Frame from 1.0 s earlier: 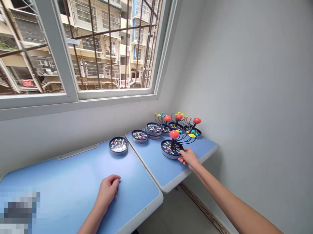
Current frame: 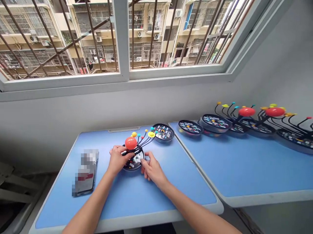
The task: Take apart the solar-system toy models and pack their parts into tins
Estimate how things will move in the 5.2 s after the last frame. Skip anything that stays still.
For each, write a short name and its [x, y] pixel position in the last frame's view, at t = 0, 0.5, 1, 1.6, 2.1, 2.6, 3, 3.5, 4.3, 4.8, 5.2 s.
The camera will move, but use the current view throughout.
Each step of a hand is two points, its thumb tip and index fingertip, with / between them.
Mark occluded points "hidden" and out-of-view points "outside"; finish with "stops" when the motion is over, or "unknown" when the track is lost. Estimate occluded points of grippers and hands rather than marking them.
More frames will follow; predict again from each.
red sun ball: [131, 143] [130, 143] [122, 142] [121, 144] [129, 147] [129, 147] [128, 146] stops
bunch of short black planet arms: [138, 141] [138, 142] [133, 141] [133, 143] [138, 145] stops
bunch of long black planet arms: [146, 141] [148, 143] [148, 148] [148, 152] [150, 148] [151, 149] stops
black arm with yellow ringed planet: [151, 135] [154, 138] [154, 143] [153, 149] [158, 148] stops
left hand: [133, 154]/[133, 149] [131, 155]/[134, 154] [130, 155]/[133, 153] [129, 157]/[131, 155] [131, 159]/[134, 158] [136, 152]/[135, 150] [136, 152]/[136, 150] [135, 153]/[135, 150] [136, 151]/[136, 150] [131, 155]/[131, 154] [131, 155]/[131, 155]
right hand: [140, 160]/[142, 157] [139, 161]/[143, 160] [138, 163]/[143, 161] [139, 166]/[142, 164] [145, 177]/[145, 179] [146, 169]/[146, 175] [147, 151]/[147, 154] [148, 151]/[151, 152] [148, 155]/[149, 152] [148, 155]/[150, 155] [148, 155]/[150, 155]

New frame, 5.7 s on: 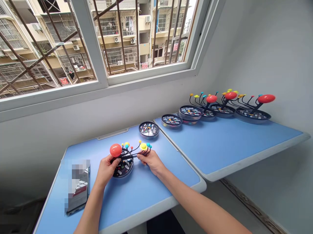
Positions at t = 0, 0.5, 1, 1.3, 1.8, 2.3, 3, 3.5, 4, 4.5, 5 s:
red sun ball: [115, 150] [118, 150] [122, 152] [127, 153] [131, 151] [131, 151] [132, 153] [156, 120] [166, 134] [167, 129] [155, 130]
bunch of long black planet arms: [139, 151] [140, 148] [140, 147] [139, 147] [140, 146] [141, 140] [144, 143] [140, 148] stops
black arm with yellow ringed planet: [143, 147] [143, 143] [141, 139] [140, 139] [139, 140] [137, 140] [140, 142] [143, 143] [144, 142] stops
left hand: [121, 159]/[121, 160] [123, 158]/[124, 159] [123, 160]/[126, 159] [125, 166]/[126, 159] [126, 165]/[125, 165] [125, 163]/[128, 164] [124, 159]/[129, 164] [126, 159]/[129, 159] [125, 158]/[129, 156] [126, 158]/[128, 155] [127, 159]/[126, 151]
right hand: [136, 155]/[139, 155] [137, 152]/[140, 152] [140, 152]/[143, 149] [137, 163]/[142, 164] [128, 172]/[130, 173] [118, 162]/[114, 153] [123, 159]/[118, 158] [142, 129]/[143, 119] [161, 138]/[161, 132] [161, 131]/[162, 125] [152, 135]/[151, 125]

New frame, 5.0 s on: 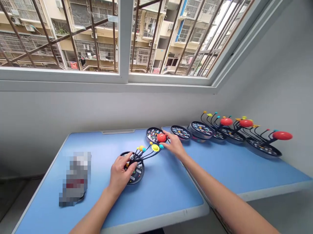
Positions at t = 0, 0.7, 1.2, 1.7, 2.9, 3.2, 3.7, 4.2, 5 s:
bunch of short black planet arms: [139, 153] [136, 159] [135, 158] [131, 161] [171, 161] stops
bunch of long black planet arms: [151, 153] [142, 157] [157, 151] hidden [150, 155] [150, 154] [149, 154] [147, 154] [153, 154]
left hand: [134, 162]/[134, 153] [131, 168]/[132, 163] [132, 167]/[134, 166] [132, 167]/[133, 168] [131, 164]/[134, 165] [132, 165]/[134, 164] [131, 167]/[132, 162] [128, 168]/[129, 164] [130, 169]/[130, 165]
right hand: [160, 143]/[161, 132] [135, 159]/[132, 157] [132, 161]/[134, 166] [134, 157]/[136, 162] [162, 156]/[160, 156] [160, 155]/[160, 156] [176, 146]/[173, 145] [157, 154]/[153, 147] [128, 171]/[127, 166]

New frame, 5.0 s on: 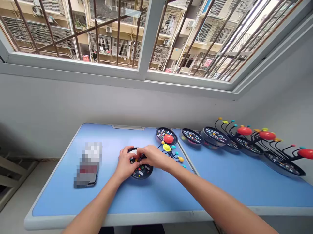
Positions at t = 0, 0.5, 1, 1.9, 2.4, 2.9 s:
bunch of long black planet arms: [165, 151] [170, 146] [189, 147] [178, 152] [176, 154] [175, 155]
black arm with yellow ringed planet: [167, 148] [170, 141] [186, 139] [174, 141] stops
left hand: [139, 163]/[140, 159] [138, 164]/[140, 161] [138, 163]/[140, 162] [138, 162]/[140, 161] [141, 180]/[132, 147] [144, 187]/[129, 148]
right hand: [138, 164]/[137, 159] [144, 157]/[142, 157] [159, 147]/[158, 149] [161, 161]/[158, 155] [162, 159]/[160, 154] [138, 162]/[138, 163]

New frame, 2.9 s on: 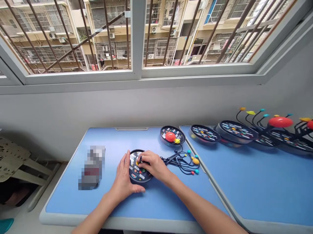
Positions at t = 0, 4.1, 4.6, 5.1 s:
clear round plastic tin: [140, 181] hidden [126, 163] [126, 163]

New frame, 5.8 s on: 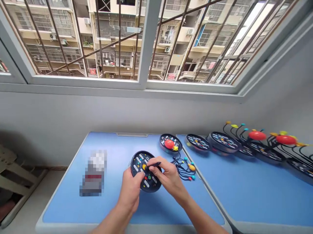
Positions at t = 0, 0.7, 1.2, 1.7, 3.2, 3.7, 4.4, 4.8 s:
black round printed base lid: [146, 171] [151, 172] [152, 177] [151, 182] [131, 159] [173, 151] [148, 144] [149, 147]
clear round plastic tin: [129, 166] [129, 166] [129, 166] [129, 166] [129, 166] [129, 166] [144, 173] [148, 174]
black center rod: [154, 164] [160, 168] [161, 177] [186, 163] [153, 179] [163, 181] stops
left hand: [147, 171]/[147, 167] [150, 172]/[150, 168] [153, 177]/[155, 170] [148, 182]/[151, 173] [123, 155]/[120, 147] [133, 159]/[129, 152] [132, 166]/[131, 161] [135, 166]/[134, 161]
right hand: [150, 166]/[147, 168] [154, 165]/[152, 170] [158, 170]/[155, 173] [183, 156]/[174, 158] [152, 163]/[148, 169] [180, 156]/[185, 158] [154, 145]/[153, 145] [157, 151]/[157, 150]

